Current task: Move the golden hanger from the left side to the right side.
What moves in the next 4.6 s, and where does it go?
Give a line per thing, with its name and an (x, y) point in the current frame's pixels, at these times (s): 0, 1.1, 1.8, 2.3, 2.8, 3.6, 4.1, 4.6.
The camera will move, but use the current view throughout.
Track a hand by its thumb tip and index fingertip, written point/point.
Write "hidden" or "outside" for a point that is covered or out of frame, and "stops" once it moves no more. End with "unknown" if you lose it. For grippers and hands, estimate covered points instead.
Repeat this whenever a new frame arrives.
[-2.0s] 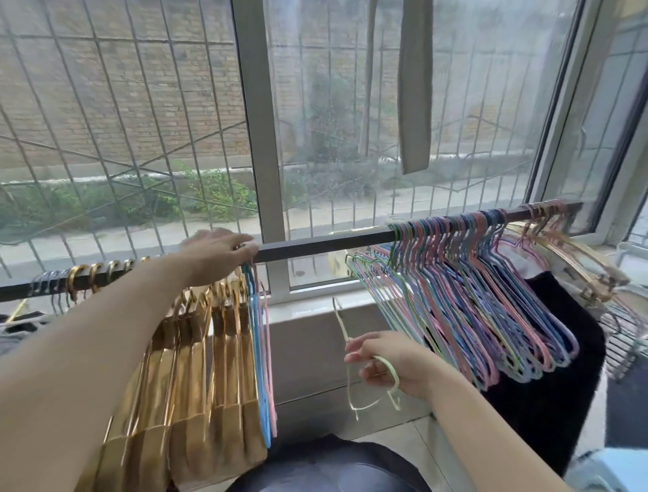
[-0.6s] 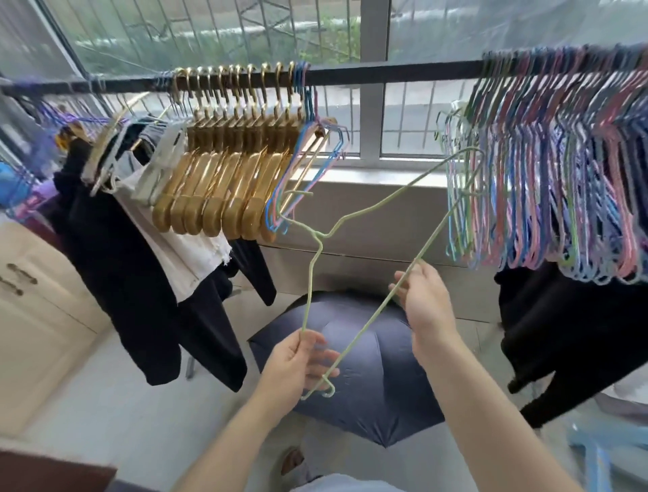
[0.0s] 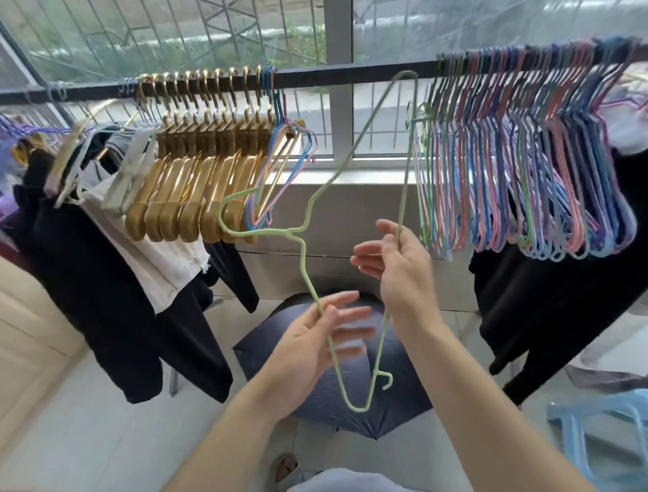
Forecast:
light green wire hanger: (349, 243) (396, 162) (419, 166) (420, 153) stops
pink wire hanger: (280, 170) (280, 170) (280, 170) (280, 170) (282, 173) (267, 126) (313, 185) (339, 247)
left hand: (334, 310)/(353, 302) (413, 146)/(414, 160) (292, 86)/(296, 67) (232, 82)/(228, 47) (242, 86)/(237, 57) (235, 118)/(234, 61) (228, 113)/(232, 55) (289, 122)/(298, 96)
right hand: (394, 235)/(376, 225) (397, 192)/(380, 202) (426, 170)/(413, 190) (363, 137)/(367, 135) (269, 152)/(269, 155) (297, 97)/(289, 88) (334, 159)/(324, 139) (359, 157)/(349, 163)

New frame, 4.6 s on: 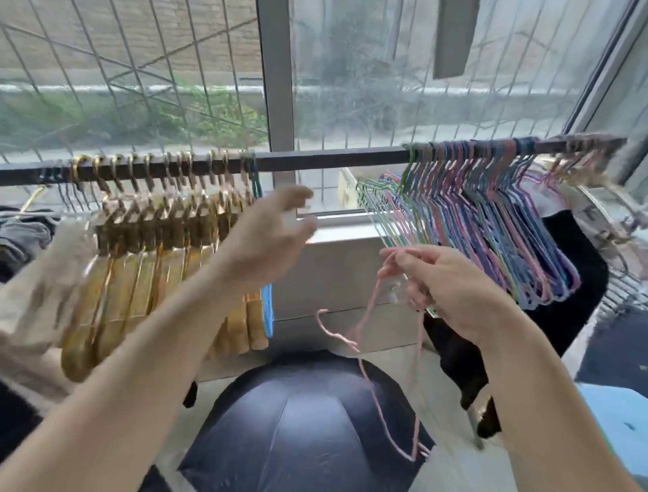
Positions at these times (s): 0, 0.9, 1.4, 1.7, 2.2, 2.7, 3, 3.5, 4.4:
pink wire hanger: (390, 350) (368, 327) (383, 365) (383, 361) (408, 262) (405, 241) (401, 245) (409, 245) (409, 245)
blue wire hanger: (268, 299) (268, 299) (268, 299) (268, 299) (268, 299) (268, 299) (268, 299) (268, 299) (265, 253)
left hand: (316, 222)/(316, 193) (276, 292)/(295, 316) (327, 273)/(349, 267) (341, 266)/(333, 248) (249, 161)/(238, 135) (255, 190)/(230, 142) (252, 197)/(233, 144) (251, 202)/(233, 143) (248, 204)/(231, 143)
right hand: (394, 252)/(379, 257) (427, 255)/(437, 235) (352, 337)/(342, 331) (377, 316)/(372, 335) (391, 194)/(385, 216) (397, 195)/(397, 209) (403, 192)/(405, 203) (334, 203)/(341, 217) (259, 240)/(264, 244)

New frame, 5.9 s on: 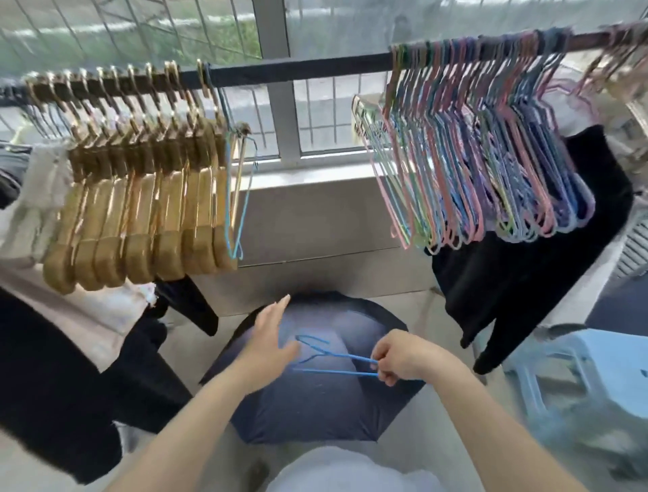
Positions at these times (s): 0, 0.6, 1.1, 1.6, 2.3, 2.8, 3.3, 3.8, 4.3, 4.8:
blue wire hanger: (329, 360) (283, 359) (347, 289) (385, 165) (372, 156) (374, 157) (364, 155) stops
light blue wire hanger: (236, 183) (236, 183) (236, 183) (236, 183) (236, 183) (236, 183) (236, 183) (233, 179) (251, 178) (282, 125)
left hand: (296, 340)/(289, 298) (282, 312)/(292, 327) (329, 229)/(326, 193) (171, 68)/(178, 38) (183, 75)/(171, 44) (183, 76)/(170, 42) (183, 82)/(171, 47) (180, 80)/(170, 50) (180, 80)/(168, 45) (177, 81)/(165, 50)
right hand: (387, 364)/(380, 374) (306, 367)/(308, 337) (345, 234)/(338, 246) (387, 111)/(383, 119) (390, 108)/(382, 70) (392, 113)/(386, 108) (276, 154)/(284, 165) (227, 158)/(230, 162) (247, 169)/(246, 155) (293, 102)/(287, 86)

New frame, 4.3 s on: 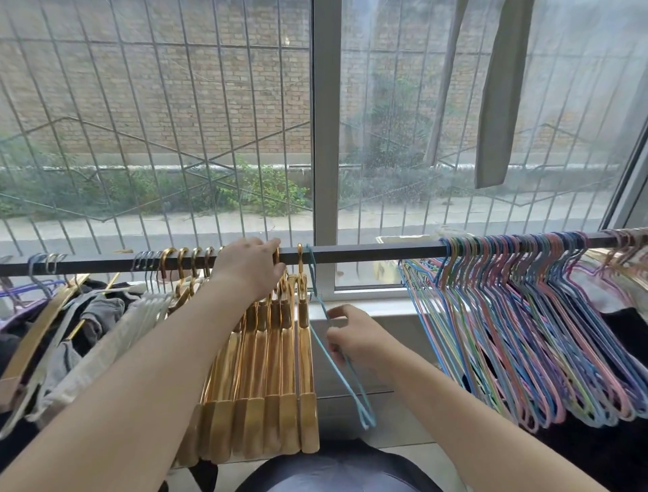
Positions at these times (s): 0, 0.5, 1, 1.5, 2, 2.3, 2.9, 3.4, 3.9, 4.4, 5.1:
light blue wire hanger: (336, 345) (377, 308) (408, 431) outside outside outside (402, 443) (445, 336) (449, 343) (451, 341) (448, 330)
left hand: (285, 260)/(277, 232) (283, 260)/(274, 235) (304, 253)/(285, 222) outside outside outside outside (389, 428)/(397, 419) (364, 419)/(372, 410) (355, 425)/(369, 419) (256, 351)/(265, 353)
right hand: (332, 335)/(328, 319) (387, 290)/(377, 273) (405, 451)/(405, 428) outside outside outside (400, 477)/(385, 473) (445, 351)/(429, 347) (454, 349)/(447, 367) (470, 358)/(473, 342) (309, 351)/(315, 340)

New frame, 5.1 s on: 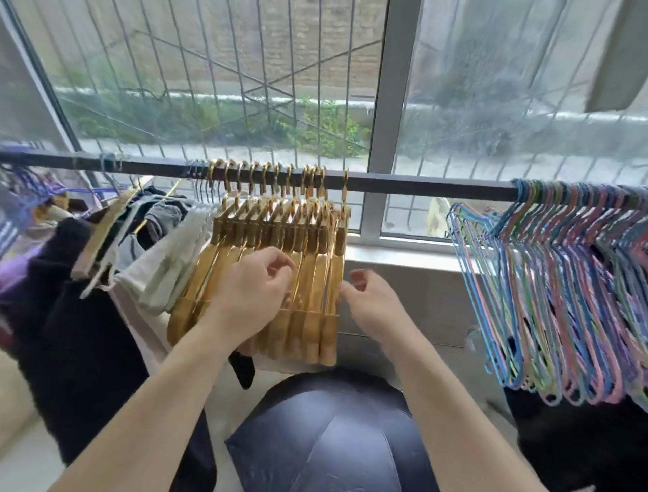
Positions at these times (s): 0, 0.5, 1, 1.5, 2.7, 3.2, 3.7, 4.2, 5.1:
golden hanger: (336, 269) (340, 270) (393, 242) (372, 434) (403, 365) (478, 287) (499, 259) (489, 267) (496, 268)
golden hanger: (320, 266) (320, 266) (320, 266) (320, 266) (320, 266) (320, 266) (320, 266) (320, 266) (327, 253)
left hand: (288, 265)/(297, 268) (304, 272)/(316, 273) (323, 293)/(337, 293) (350, 456)/(331, 434) (410, 387)/(423, 400) (477, 318)/(488, 321) (411, 322)/(435, 326) (377, 325)/(397, 332) (324, 316)/(310, 299)
right hand: (342, 276)/(350, 269) (334, 301)/(335, 308) (394, 253)/(389, 264) (440, 437)/(437, 462) (399, 394)/(385, 398) (505, 350)/(505, 357) (521, 313)/(515, 274) (503, 314)/(504, 288) (453, 348)/(449, 332)

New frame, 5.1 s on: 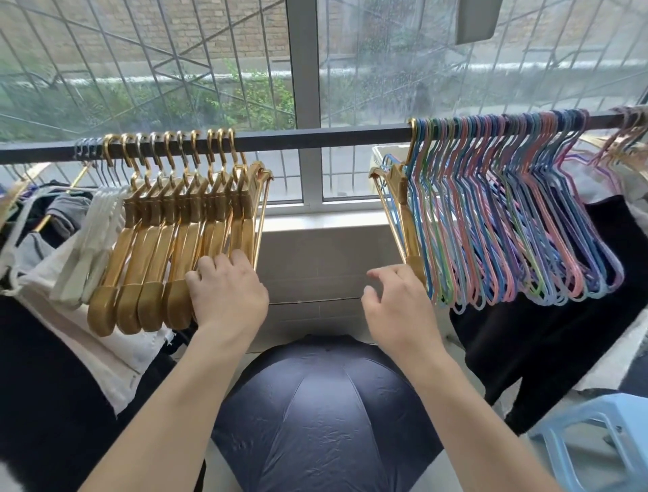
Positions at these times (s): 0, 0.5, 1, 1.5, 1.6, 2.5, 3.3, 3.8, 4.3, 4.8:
golden hanger: (248, 218) (252, 226) (271, 192) (329, 309) (326, 362) (315, 209) (384, 239) (379, 216) (379, 206) (360, 201)
left hand: (252, 279)/(236, 266) (259, 261)/(243, 254) (277, 218)/(269, 215) (296, 314)/(292, 319) (290, 325)/(280, 337) (192, 164)/(204, 176) (269, 260)/(278, 247) (213, 278)/(227, 269) (201, 260)/(213, 252) (161, 269)/(174, 259)
right hand: (371, 283)/(368, 271) (361, 293)/(355, 288) (353, 305)/(349, 303) (372, 341)/(372, 325) (366, 369)/(378, 338) (396, 318)/(383, 317) (395, 295)/(393, 296) (378, 237)/(378, 242) (396, 249)/(393, 209) (329, 233)/(351, 240)

